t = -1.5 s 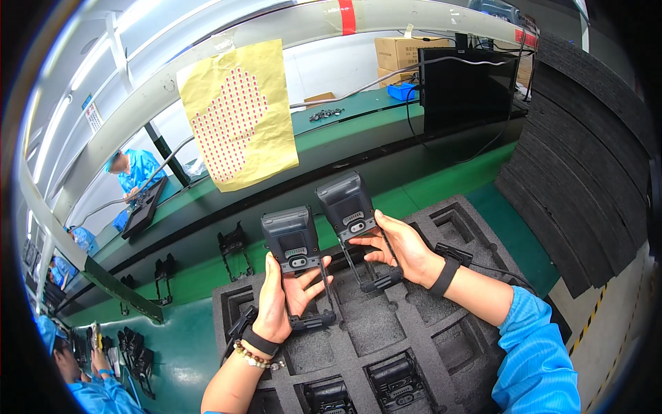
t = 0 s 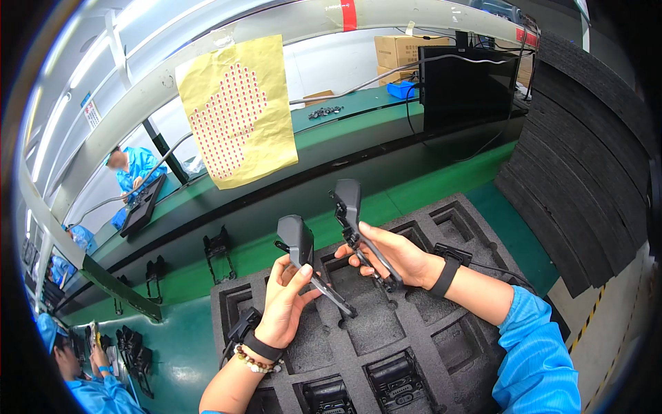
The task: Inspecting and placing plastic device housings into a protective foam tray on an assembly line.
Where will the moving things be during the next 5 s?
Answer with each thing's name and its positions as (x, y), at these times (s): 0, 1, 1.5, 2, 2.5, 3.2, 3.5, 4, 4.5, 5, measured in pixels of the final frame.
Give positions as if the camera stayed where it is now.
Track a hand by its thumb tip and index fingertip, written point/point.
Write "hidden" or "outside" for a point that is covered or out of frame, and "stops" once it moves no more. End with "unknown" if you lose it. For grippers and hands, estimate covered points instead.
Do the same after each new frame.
black plastic device housing: (307, 261) (310, 265) (310, 265) (310, 265) (311, 265) (315, 256) (317, 254) (305, 246) (289, 245) (391, 162)
black plastic device housing: (359, 230) (344, 245) (345, 247) (345, 247) (344, 248) (301, 233) (291, 210) (274, 223) stops
left hand: (307, 268)/(301, 258) (307, 268)/(306, 258) (307, 267)/(306, 260) (306, 266)/(306, 260) (306, 267)/(307, 259) (300, 256)/(310, 261) (303, 253)/(310, 259) (297, 253)/(291, 246) (284, 252)/(268, 245) (294, 260)/(284, 249)
right hand: (364, 222)/(341, 238) (343, 261)/(332, 248) (343, 262)/(331, 248) (344, 261)/(334, 249) (344, 261)/(334, 248) (372, 183)/(350, 198) (340, 190)/(336, 196) (326, 201)/(323, 202) (336, 267)/(336, 255) (414, 162)/(409, 167)

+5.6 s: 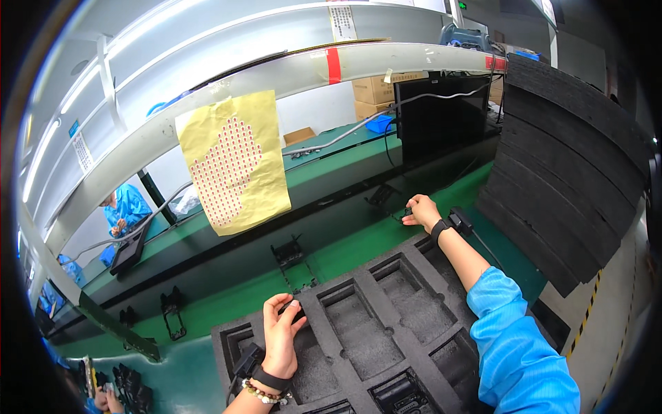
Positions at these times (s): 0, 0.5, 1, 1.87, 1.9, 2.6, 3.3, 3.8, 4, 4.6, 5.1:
black plastic device housing: (389, 202) (392, 203) (393, 202) (394, 203) (394, 203) (388, 209) (374, 227) stops
black plastic device housing: (401, 396) (401, 396) (401, 396) (401, 396) (401, 396) (401, 396) (401, 396) (401, 396) (401, 396) (401, 396) outside
right hand: (409, 200)/(406, 205) (410, 199)/(408, 205) (412, 196)/(409, 203) (409, 203)/(409, 202) (409, 203)/(409, 202) (407, 214)/(407, 208) (405, 224)/(405, 212) (397, 204)/(397, 202) (387, 224)/(391, 221) outside/(417, 383) (429, 401)/(399, 380)

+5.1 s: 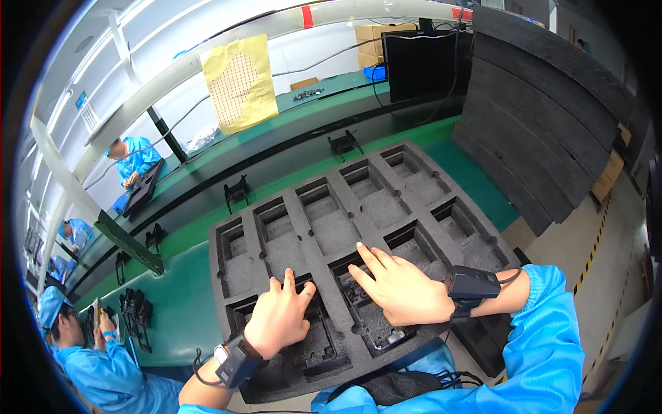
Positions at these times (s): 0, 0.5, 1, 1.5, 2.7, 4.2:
black plastic device housing: (313, 339) (285, 310) (279, 208) (285, 206) (292, 214) (303, 224)
black plastic device housing: (368, 307) (375, 275) (348, 160) (338, 170) (338, 188) (337, 190)
left hand: (301, 319)/(307, 286) (284, 306)/(302, 281) (249, 203)/(281, 160) (287, 199)/(287, 176) (267, 185)/(294, 177) (300, 194)/(282, 187)
right hand: (387, 296)/(357, 263) (390, 266)/(360, 244) (358, 156)/(343, 143) (335, 169)/(323, 152) (342, 158)/(330, 160) (330, 170)/(329, 178)

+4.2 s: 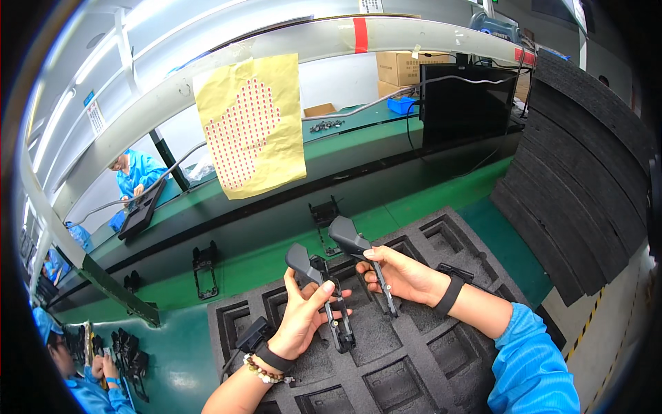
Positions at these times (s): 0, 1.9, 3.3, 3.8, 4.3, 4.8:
black plastic device housing: (321, 290) (310, 285) (318, 272) (318, 271) (317, 278) (315, 269)
black plastic device housing: (364, 257) (378, 242) (366, 247) (369, 245) (388, 237) (374, 239)
left hand: (330, 283)/(303, 261) (299, 269)/(322, 266) (299, 274)/(307, 266) (298, 274)/(308, 267) (291, 269)/(306, 262) (321, 283)/(308, 259)
right hand: (368, 252)/(364, 258) (394, 222)/(356, 233) (383, 232)/(369, 241) (384, 232)/(369, 240) (382, 235)/(357, 246) (383, 226)/(360, 250)

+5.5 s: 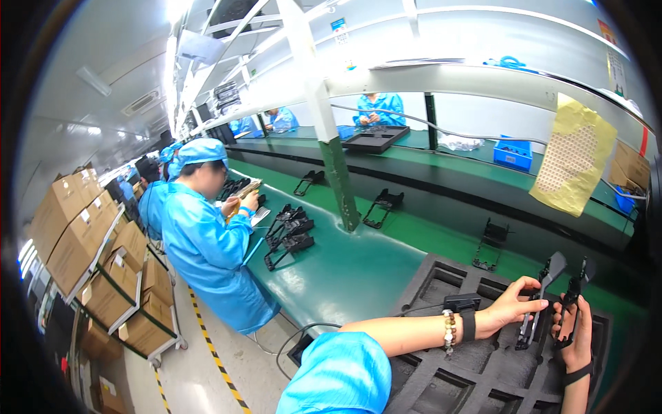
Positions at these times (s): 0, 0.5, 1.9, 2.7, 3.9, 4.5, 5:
black plastic device housing: (541, 295) (546, 297) (548, 303) (556, 304) (545, 293) stops
left hand: (544, 302)/(541, 286) (549, 303)/(546, 287) (548, 292)/(550, 283) (553, 298)/(556, 287) (533, 308)/(538, 281) (535, 281)/(537, 284) (534, 281)/(539, 286)
right hand: (582, 294)/(567, 296) (585, 293)/(570, 295) (583, 297)/(569, 299) (587, 302)/(572, 304) (566, 313)/(559, 298) (575, 305)/(560, 305) (574, 305)/(558, 304)

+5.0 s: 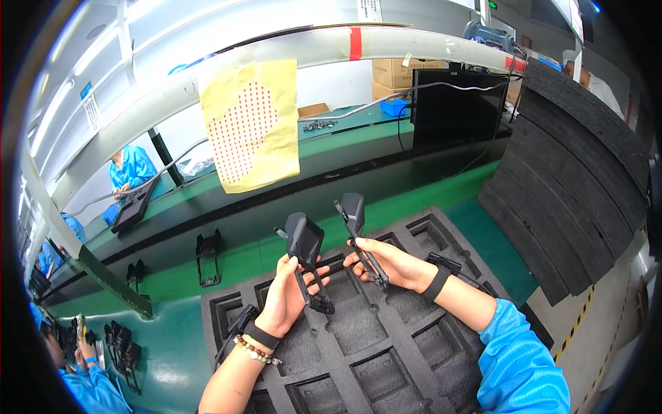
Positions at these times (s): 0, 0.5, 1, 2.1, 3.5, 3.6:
black plastic device housing: (307, 259) (295, 267) (290, 267) (296, 224) (280, 233) (280, 233)
black plastic device housing: (360, 236) (363, 229) (366, 226) (366, 225) (382, 190) (383, 191)
left hand: (292, 256)/(310, 250) (284, 276)/(312, 244) (281, 274)/(307, 246) (313, 221)/(284, 213) (294, 259)/(292, 261) (295, 259)/(292, 261)
right hand: (361, 239)/(348, 247) (355, 247)/(361, 230) (352, 250)/(369, 211) (374, 211)/(351, 229) (377, 177)/(377, 182) (378, 180)/(379, 184)

